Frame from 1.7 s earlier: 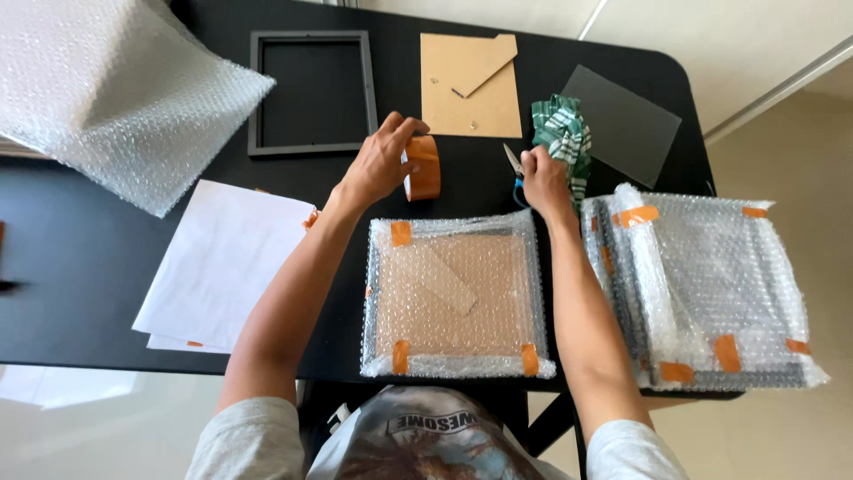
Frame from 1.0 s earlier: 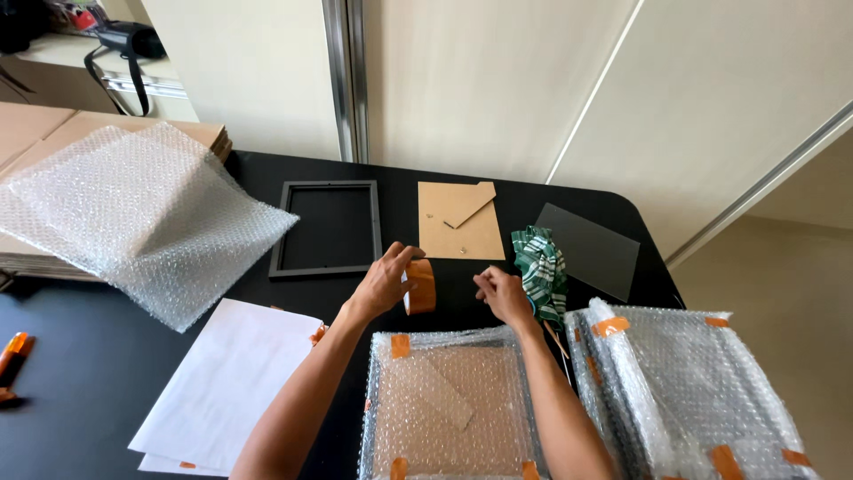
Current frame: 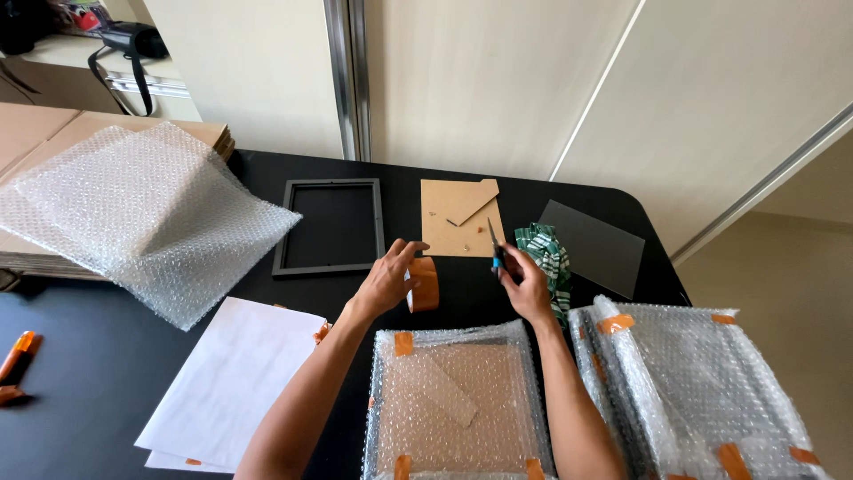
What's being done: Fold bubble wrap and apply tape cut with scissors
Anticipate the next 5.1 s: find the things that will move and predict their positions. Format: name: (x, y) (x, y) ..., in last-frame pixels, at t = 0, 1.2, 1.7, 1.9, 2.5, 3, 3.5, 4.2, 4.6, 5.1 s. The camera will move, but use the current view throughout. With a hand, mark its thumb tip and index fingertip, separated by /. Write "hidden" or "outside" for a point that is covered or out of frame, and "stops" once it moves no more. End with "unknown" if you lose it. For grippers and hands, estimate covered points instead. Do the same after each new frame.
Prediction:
blue-handled scissors: (497, 253) (446, 272) (448, 269) (447, 270) (444, 268) (446, 270) (447, 268) (444, 270) (443, 271) (450, 273)
left hand: (417, 283)/(428, 245) (414, 290)/(432, 230) (413, 294)/(431, 231) (414, 295)/(432, 232) (413, 295)/(430, 233) (413, 294)/(429, 229) (416, 274)/(417, 259) (417, 262)/(418, 261) (417, 261)/(417, 262) (418, 253)/(416, 250)
right hand: (499, 270)/(499, 243) (446, 294)/(446, 261) (447, 289)/(448, 259) (447, 290)/(445, 259) (447, 286)/(444, 259) (451, 282)/(443, 259) (452, 280)/(443, 260) (446, 285)/(442, 261) (448, 282)/(440, 259) (450, 291)/(451, 261)

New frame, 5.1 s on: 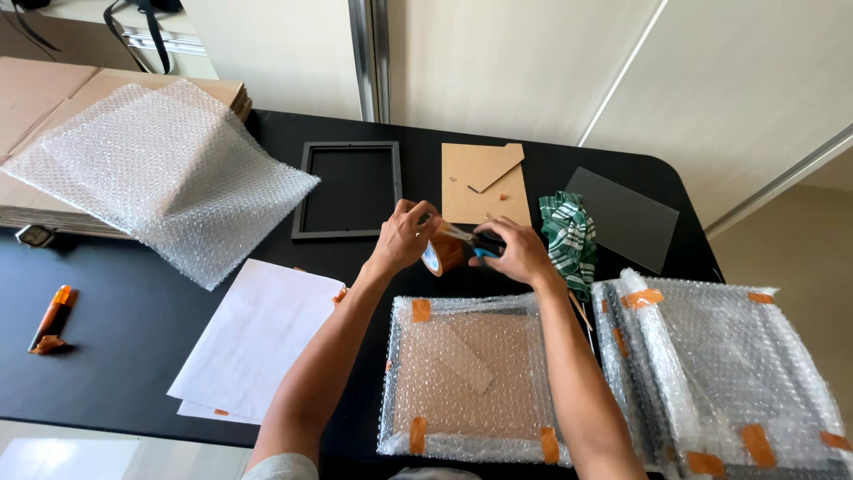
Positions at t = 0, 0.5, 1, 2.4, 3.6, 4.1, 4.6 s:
orange tape roll: (444, 253) (440, 246) (441, 247) (438, 255) (430, 267) (433, 274) (436, 279)
blue-handled scissors: (473, 241) (485, 224) (496, 270) (496, 270) (501, 263) (502, 254) (492, 277)
left hand: (438, 220)/(437, 217) (426, 246)/(434, 217) (432, 246)/(441, 221) (437, 241)/(435, 228) (441, 215)/(438, 239) (448, 229)/(443, 248) (453, 235)/(446, 252)
right hand: (470, 260)/(473, 229) (472, 234)/(493, 223) (460, 245)/(465, 233) (433, 272)/(436, 247) (486, 263)/(501, 263) (503, 270)/(514, 250) (493, 300)/(493, 260)

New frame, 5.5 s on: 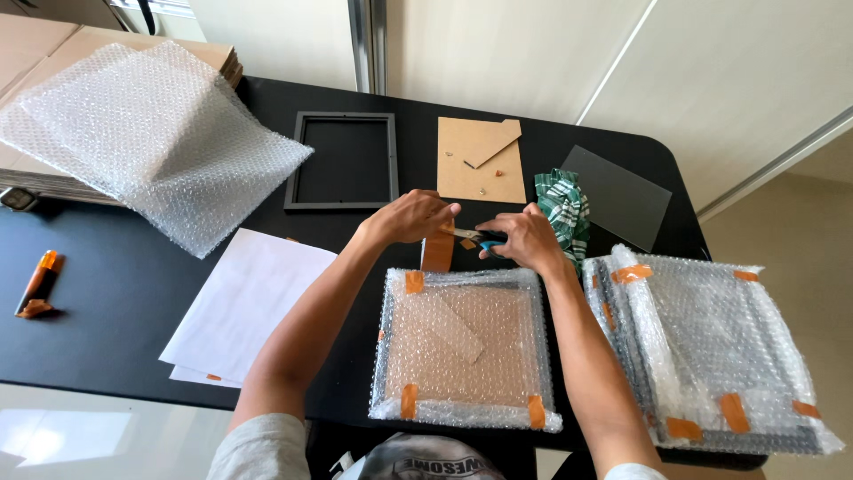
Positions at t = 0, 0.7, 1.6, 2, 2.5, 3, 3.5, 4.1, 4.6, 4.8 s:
orange tape roll: (437, 249) (438, 249) (451, 233) stops
blue-handled scissors: (478, 239) (467, 237) (507, 241) (528, 245) stops
cut strip of orange tape: hidden hidden (444, 205) (451, 218) (494, 230) (536, 216) (529, 252) (558, 240) (548, 263) (541, 271)
left hand: (457, 206)/(448, 226) (458, 201)/(449, 224) (436, 215)/(446, 204) (447, 222)/(460, 185) (458, 236)/(456, 182) (506, 249)/(506, 189) (516, 264)/(526, 195) (511, 258)/(522, 196) (500, 293)/(498, 280) (497, 296)/(500, 288)
right hand: (484, 253)/(479, 231) (461, 260)/(466, 225) (514, 258)/(518, 245) (453, 221)/(456, 208) (499, 228)/(504, 227) (531, 245)/(544, 222) (525, 253)/(536, 247) (544, 244)/(561, 229) (547, 265)/(548, 256) (539, 275)/(540, 262)

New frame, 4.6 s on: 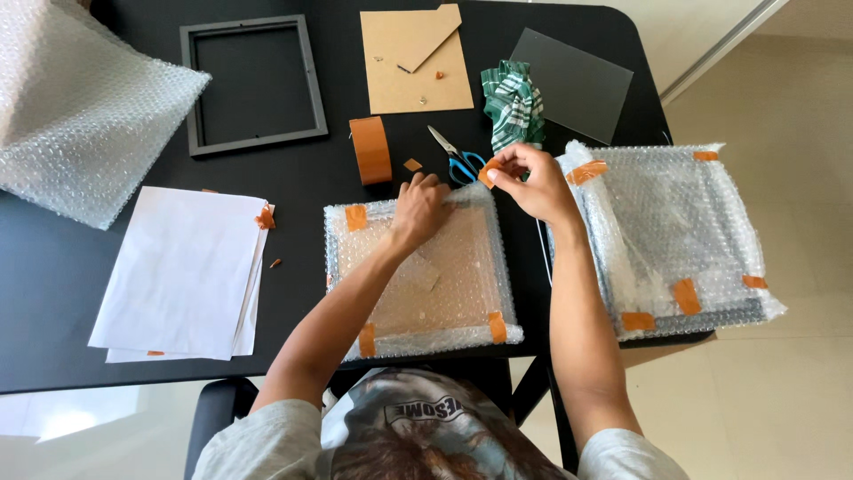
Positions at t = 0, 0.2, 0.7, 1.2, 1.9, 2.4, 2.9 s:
cut strip of orange tape: (489, 172) (485, 182) (457, 207) stops
left hand: (452, 211)/(448, 198) (447, 215)/(450, 206) (446, 235)/(447, 213) (447, 239)/(449, 213) (447, 241)/(449, 208) (436, 255)/(446, 228) (337, 287)/(325, 268)
right hand: (490, 174)/(490, 164) (484, 186)/(485, 171) (458, 217)/(451, 194) (459, 213)/(456, 176) (450, 191)/(468, 183) (483, 245)/(509, 215) (489, 255)/(498, 257)

